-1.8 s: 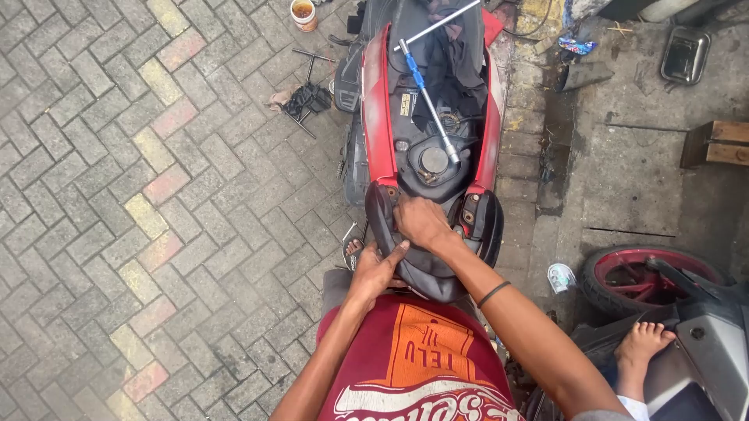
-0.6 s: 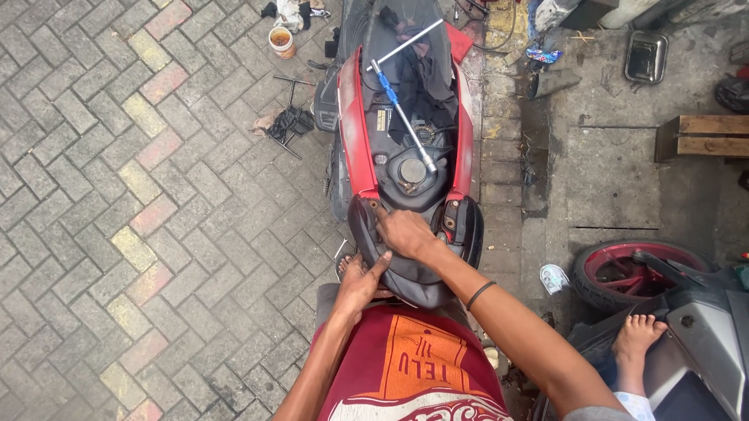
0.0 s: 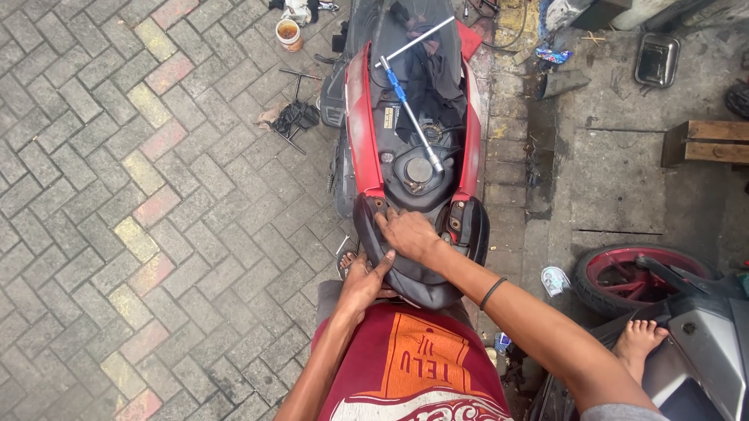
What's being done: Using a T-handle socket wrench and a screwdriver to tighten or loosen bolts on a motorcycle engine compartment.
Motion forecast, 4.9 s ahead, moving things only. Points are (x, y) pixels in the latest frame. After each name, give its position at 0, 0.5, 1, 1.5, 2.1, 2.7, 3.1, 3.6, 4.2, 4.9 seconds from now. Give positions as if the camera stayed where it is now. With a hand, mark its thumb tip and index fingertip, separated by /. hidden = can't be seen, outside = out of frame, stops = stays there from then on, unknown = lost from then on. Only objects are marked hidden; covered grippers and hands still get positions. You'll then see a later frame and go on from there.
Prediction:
left hand: (394, 248)/(386, 252) (392, 252)/(383, 254) (387, 234)/(349, 226) (398, 245)/(359, 224) (396, 244)/(359, 214) (399, 243)/(360, 213) (394, 245)/(357, 214) (389, 247)/(356, 220) (388, 252)/(353, 219) (388, 252)/(351, 213)
right hand: (390, 231)/(384, 221) (427, 210)/(430, 214) (456, 204)/(465, 202) (454, 208)/(459, 207) (459, 204)/(455, 202) (459, 197)/(465, 197) (461, 205)/(462, 202) (425, 184)/(433, 187) (381, 197)/(377, 194) (378, 198)/(372, 197)

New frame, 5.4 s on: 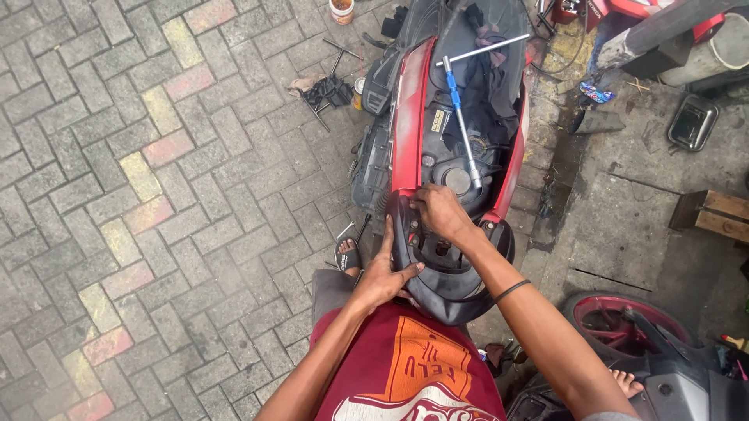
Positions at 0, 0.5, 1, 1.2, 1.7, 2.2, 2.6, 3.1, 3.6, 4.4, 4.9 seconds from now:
left hand: (418, 260)/(389, 217) (436, 268)/(399, 214) (432, 267)/(396, 213) (432, 267)/(397, 216) (434, 265)/(396, 214) (434, 267)/(398, 218) (430, 268)/(396, 220) (419, 270)/(389, 219) (431, 271)/(396, 215) (419, 265)/(389, 217) (422, 270)/(390, 220)
right hand: (410, 202)/(410, 204) (408, 202)/(416, 207) (408, 201)/(418, 205) (405, 199)/(419, 205) (407, 199)/(418, 208) (432, 190)/(442, 204) (468, 207)/(473, 203) (491, 250)/(489, 247) (483, 245)/(482, 246) (483, 247)/(482, 248) (479, 245)/(486, 241)

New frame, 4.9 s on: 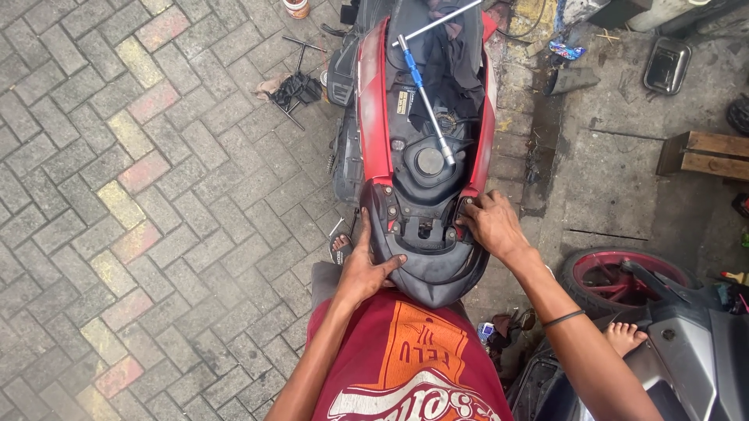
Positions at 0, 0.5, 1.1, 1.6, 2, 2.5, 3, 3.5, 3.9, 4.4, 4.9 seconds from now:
T-handle socket wrench with blue grip: (417, 78) (417, 78) (417, 78) (425, 60) (453, 132) (432, 261) (616, 205) (580, 187) (593, 198) (590, 188) (572, 188)
left hand: (400, 255)/(363, 209) (404, 254)/(365, 207) (410, 251)/(370, 203) (382, 157)/(359, 142) (375, 64)/(375, 80) (383, 219)/(384, 212) (584, 102)/(563, 57) (536, 93)/(547, 123) (567, 103)/(569, 134) (606, 215)/(590, 168) (574, 211)/(574, 176)
right hand: (459, 220)/(466, 215) (453, 216)/(468, 207) (455, 177)/(471, 181) (450, 131)/(447, 125) (473, 237)/(453, 271) (450, 281)/(428, 307) (523, 181)/(523, 209) (505, 182)/(515, 205) (508, 188)/(513, 208) (502, 195)/(504, 186) (500, 208)/(506, 208)

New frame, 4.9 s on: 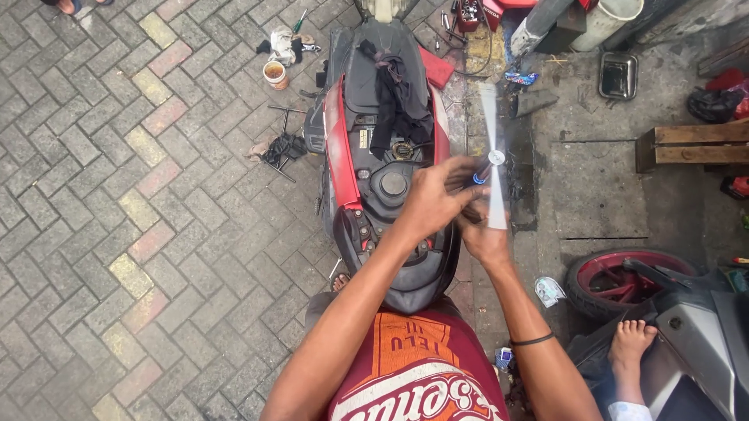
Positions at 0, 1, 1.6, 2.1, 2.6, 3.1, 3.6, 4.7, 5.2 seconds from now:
T-handle socket wrench with blue grip: (483, 174) (467, 173) (468, 174) (478, 179) (474, 181) (478, 176) (472, 175) (476, 177) (480, 175)
left hand: (488, 192)/(482, 164) (491, 185)/(472, 192) (500, 177)/(480, 196) (510, 173)/(488, 205) (502, 173)/(481, 202) (510, 197)/(480, 205) (505, 195)/(479, 200) (510, 196)/(480, 197) (510, 193)/(482, 194)
right hand: (452, 211)/(457, 210) (455, 219)/(450, 224) (476, 198)/(468, 205) (511, 193)/(508, 184) (529, 200)/(514, 185) (453, 219)/(454, 225) (452, 217)/(454, 226) (458, 211)/(459, 224) (454, 212)/(458, 216)

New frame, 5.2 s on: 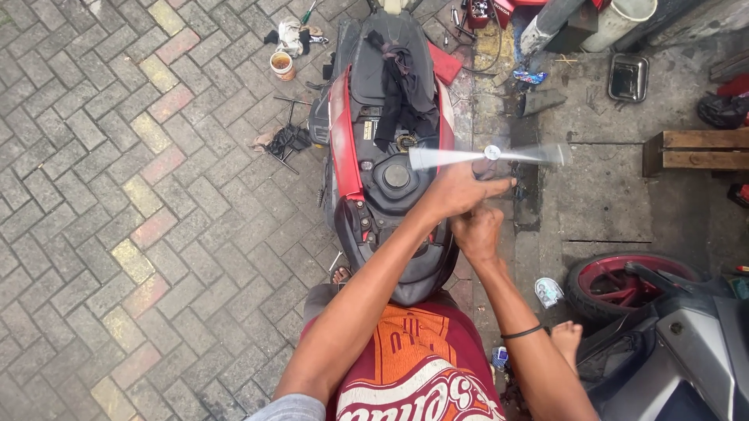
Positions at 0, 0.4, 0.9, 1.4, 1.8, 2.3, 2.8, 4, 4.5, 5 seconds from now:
T-handle socket wrench with blue grip: (483, 167) (476, 168) (445, 116) (380, 125) (370, 123) (376, 121) (367, 123) (369, 127) (372, 127) (386, 132)
left hand: (513, 186)/(484, 185) (507, 184)/(484, 179) (452, 123)/(445, 97) (387, 128)/(366, 137) (391, 130)/(368, 135) (391, 135)/(367, 139) (387, 138)/(367, 139) (394, 142)/(371, 143) (393, 143)/(366, 143) (403, 153)/(380, 154)
right hand: (455, 205)/(459, 210) (458, 205)/(463, 219) (422, 177)/(425, 176) (373, 178)/(373, 182) (372, 175)/(380, 176) (360, 174)/(361, 176) (354, 178)/(362, 175) (355, 169)/(359, 167) (367, 179)/(366, 183) (361, 175)/(359, 181)

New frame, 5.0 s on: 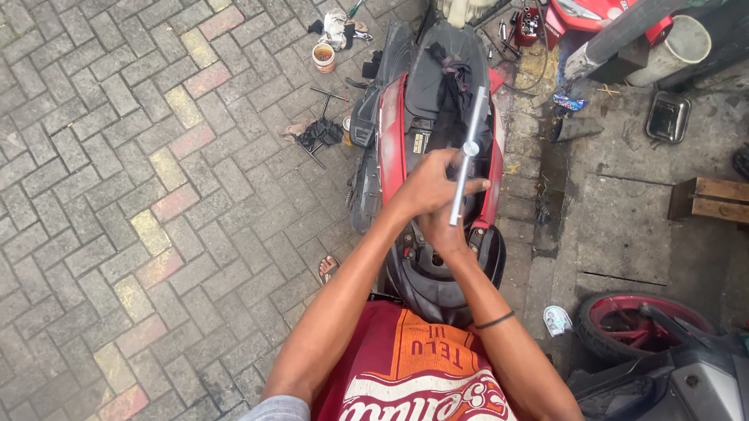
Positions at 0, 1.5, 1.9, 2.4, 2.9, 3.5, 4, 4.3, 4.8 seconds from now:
T-handle socket wrench with blue grip: (461, 161) (442, 150) (442, 153) (457, 174) (459, 179) (451, 175) (454, 174) (447, 167) (453, 169)
left hand: (485, 190)/(459, 187) (473, 176)/(445, 175) (478, 178)/(454, 172) (488, 210)/(464, 201) (486, 212)/(464, 200) (481, 204)/(457, 195) (485, 201)/(461, 194) stops
right hand: (420, 197)/(418, 202) (421, 198)/(424, 205) (420, 203)/(422, 205) (430, 215)/(426, 207) (432, 221)/(436, 223) (428, 222)/(428, 221) (424, 214)/(427, 214) (420, 213)/(430, 224) (426, 208)/(435, 212)

